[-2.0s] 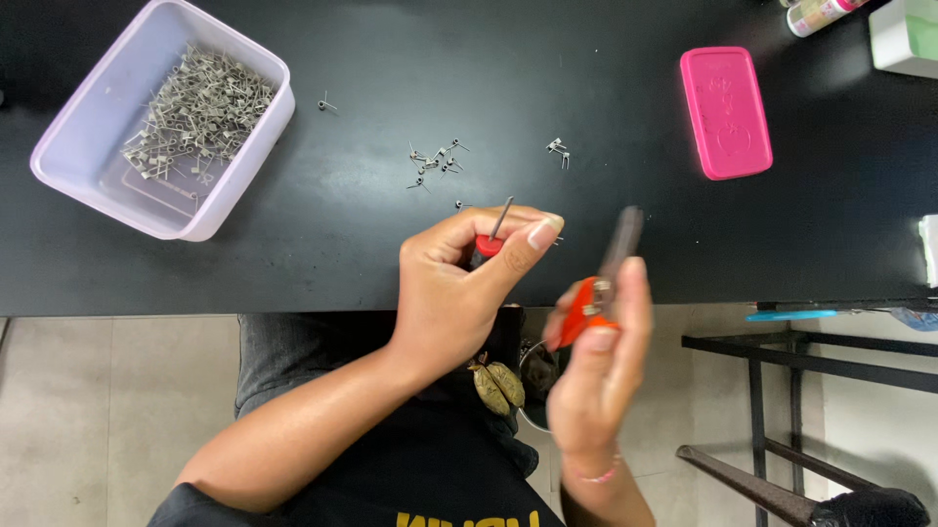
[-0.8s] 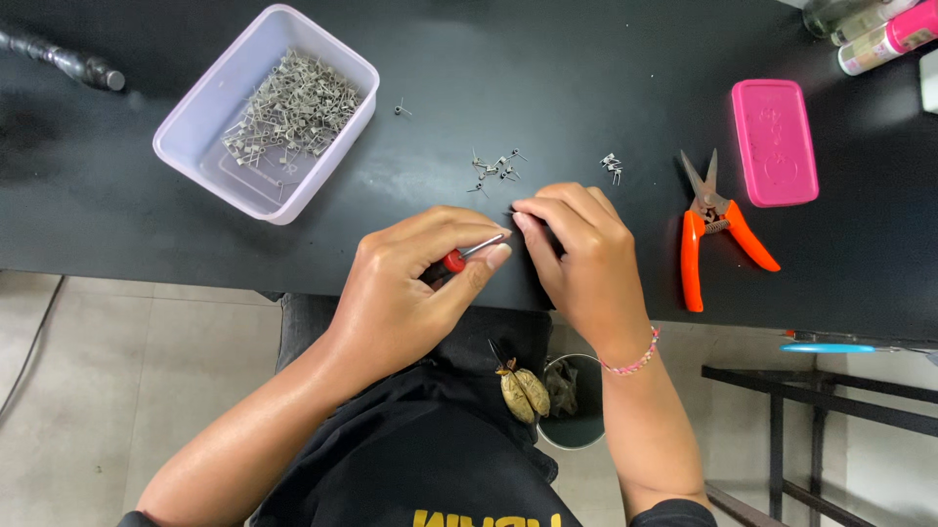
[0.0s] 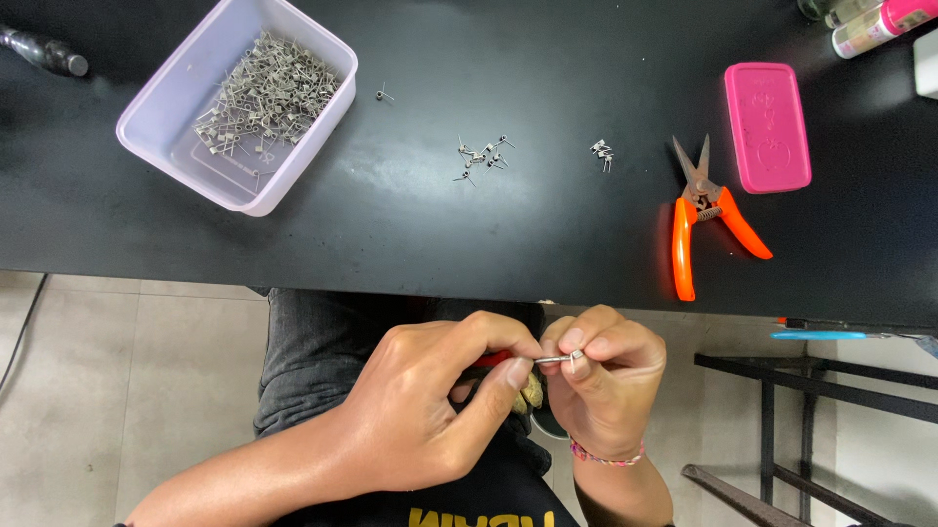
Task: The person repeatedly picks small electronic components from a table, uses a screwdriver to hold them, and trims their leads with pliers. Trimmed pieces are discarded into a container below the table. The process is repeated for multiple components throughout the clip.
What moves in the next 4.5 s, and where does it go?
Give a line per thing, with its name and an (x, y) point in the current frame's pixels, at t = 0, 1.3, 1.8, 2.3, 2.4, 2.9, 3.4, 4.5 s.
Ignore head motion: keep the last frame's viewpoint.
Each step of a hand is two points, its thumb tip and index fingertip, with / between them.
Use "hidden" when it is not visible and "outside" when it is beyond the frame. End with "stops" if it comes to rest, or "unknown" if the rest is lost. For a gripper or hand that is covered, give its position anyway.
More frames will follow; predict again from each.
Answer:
red-handled screwdriver: (498, 359) (536, 295) (528, 284) (519, 284) (467, 290) (516, 291) (524, 293) (523, 286)
yellow-handled pliers: (529, 388) (574, 369) (564, 359) (556, 364) stops
small metal spring component: (575, 357) (533, 299) (524, 287) (514, 286) (503, 281) (517, 293) stops
left hand: (520, 363)/(533, 356) (522, 298)/(523, 304) (513, 293)/(519, 295) (486, 287)/(517, 266) (500, 291)/(504, 242) (500, 304)/(522, 296) (507, 310)/(528, 298) (504, 297)/(523, 292)
right hand: (572, 359)/(591, 353) (578, 380)/(591, 355) (561, 369)/(575, 359) (553, 374)/(569, 363) (556, 372)/(567, 357) (575, 368)/(584, 356) (566, 373)/(572, 357) (560, 375)/(571, 358)

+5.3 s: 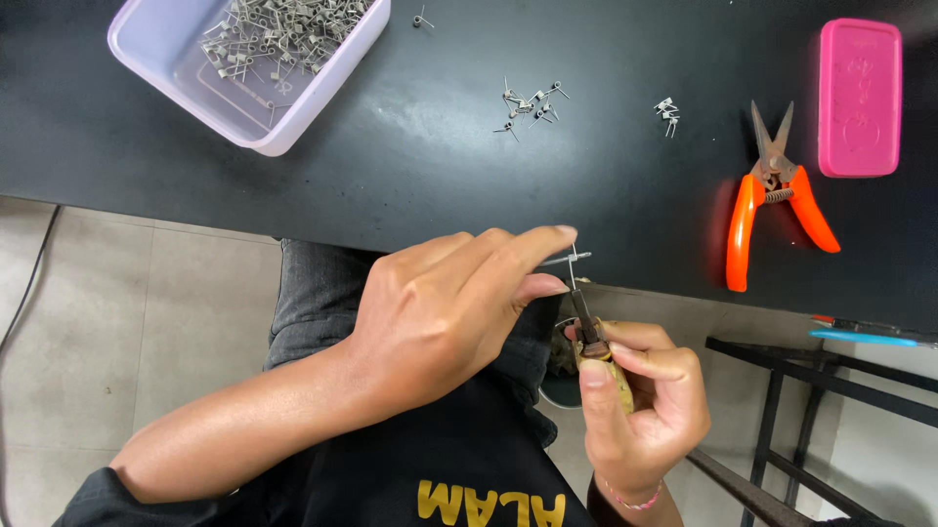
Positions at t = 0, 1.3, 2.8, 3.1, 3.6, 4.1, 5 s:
red-handled screwdriver: (554, 261) (510, 298) (517, 296) (557, 280) (583, 280) (517, 286) (585, 295)
yellow-handled pliers: (596, 353) (600, 366) (602, 359) (598, 348) (601, 356) (606, 369) (605, 377)
small metal spring component: (572, 259) (567, 297) (577, 289) (569, 278) (576, 282) (581, 288) (577, 300)
left hand: (562, 266)/(565, 233) (558, 324)/(569, 276) (559, 298)/(576, 267) (540, 268)/(580, 292) (556, 284)/(572, 265) (564, 288)/(567, 276) (549, 293)/(565, 295)
right hand: (590, 363)/(617, 364) (601, 387)/(629, 375) (597, 372)/(625, 368) (596, 364)/(622, 359) (597, 370)/(623, 365) (606, 383)/(630, 377) (617, 394)/(633, 379)

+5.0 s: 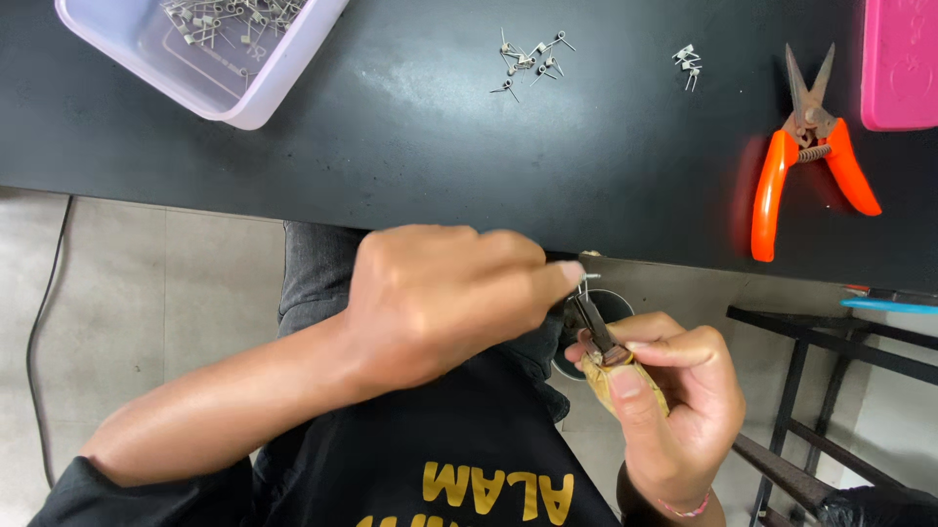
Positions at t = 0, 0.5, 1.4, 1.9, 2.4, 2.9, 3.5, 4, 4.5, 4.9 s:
red-handled screwdriver: (589, 277) (513, 336) (557, 390) (516, 345) (564, 345) (472, 347) (482, 303) (492, 298) (604, 302) (497, 305)
yellow-handled pliers: (613, 362) (634, 371) (602, 403) (628, 400) (625, 374) (609, 385) (601, 380) (606, 378) (592, 384) (608, 378)
small metal spring component: (582, 281) (601, 357) (551, 373) (558, 382) (564, 345) (546, 403) (590, 317) (591, 310) (593, 313) (602, 306)
left hand: (549, 276)/(567, 277) (576, 372)/(576, 345) (534, 351)/(535, 367) (542, 366)/(551, 375) (538, 337)/(557, 334) (549, 399)/(532, 407) (563, 326)/(559, 332) (565, 310)/(547, 328) (572, 304)/(567, 320) (575, 314)/(567, 319)
right hand: (626, 380)/(644, 363) (661, 387)/(664, 366) (615, 422)/(636, 405) (641, 422)/(662, 396) (630, 397)/(640, 375) (626, 406)/(638, 389) (611, 405)/(637, 384) (607, 404)/(643, 385) (598, 405)/(634, 387) (612, 411)/(650, 388)

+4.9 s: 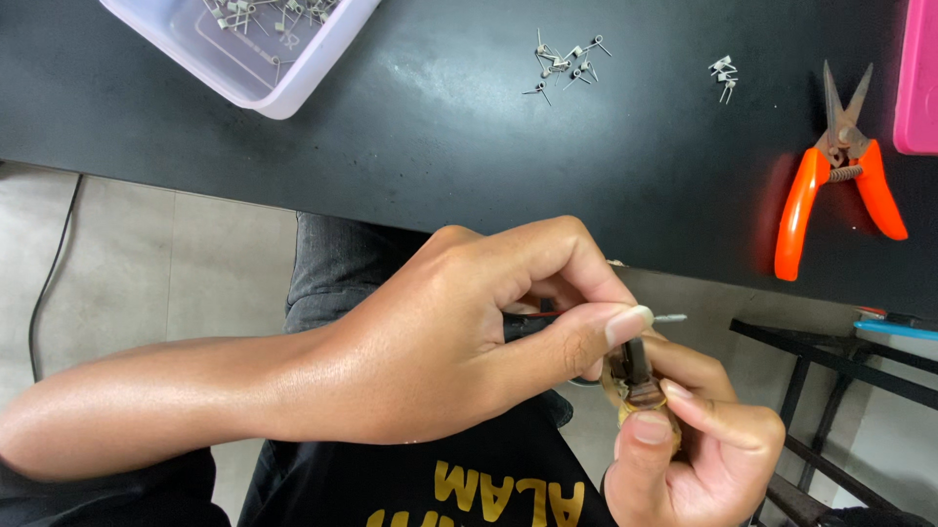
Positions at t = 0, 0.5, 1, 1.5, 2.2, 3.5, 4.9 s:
orange-handled snips: (841, 157) (841, 157) (841, 157) (841, 157) (841, 157) (841, 157) (760, 271)
red-handled screwdriver: (545, 315) (544, 318) (517, 382) (537, 385) (551, 370) (548, 375) (584, 246)
yellow-handled pliers: (640, 392) (628, 401) (701, 455) (612, 494) (700, 493) (656, 438) (572, 345)
small metal spring component: (645, 321) (637, 348) (608, 410) (573, 485) (596, 450) (610, 434) (692, 256)
left hand: (630, 329)/(616, 333) (619, 336)/(602, 347) (568, 467)/(607, 396) (569, 497)/(564, 422) (595, 442)/(608, 431) (604, 427)/(620, 415) (674, 261)/(683, 262)
right hand: (645, 426)/(683, 405) (671, 422)/(672, 394) (628, 494)/(738, 383) (595, 499)/outside (644, 469)/(704, 463) (588, 448)/(638, 420) (818, 326)/(847, 243)

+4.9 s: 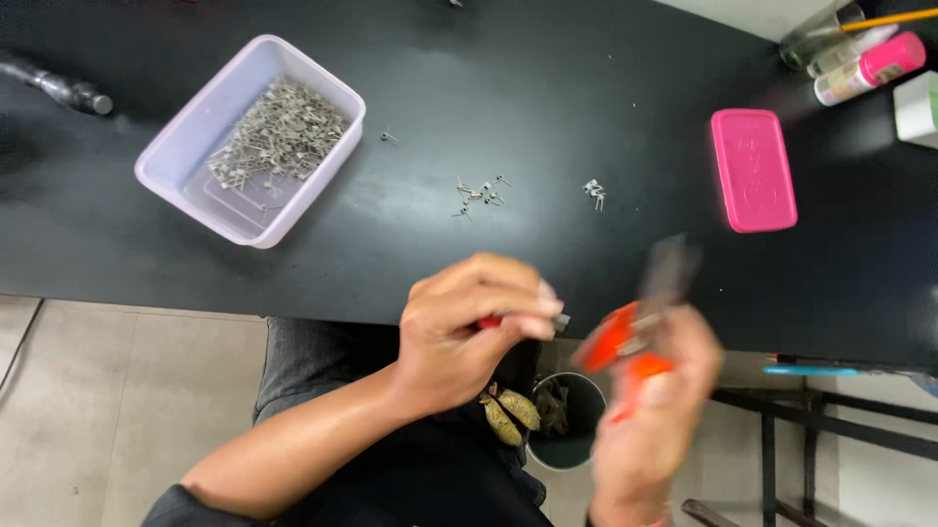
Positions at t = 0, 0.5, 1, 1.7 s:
orange-handled snips: (639, 329) (573, 336) (570, 339) (684, 281)
red-handled screwdriver: (490, 321) (513, 293) (511, 293) (476, 275)
small metal spring component: (561, 321) (578, 283) (577, 286) hidden
left hand: (550, 325)/(556, 325) (565, 279)/(568, 282) (560, 277)/(566, 282) (465, 287)/(499, 278)
right hand: (669, 364)/(680, 302) (578, 387)/(596, 316) (579, 387)/(596, 319) (679, 302)/(732, 252)

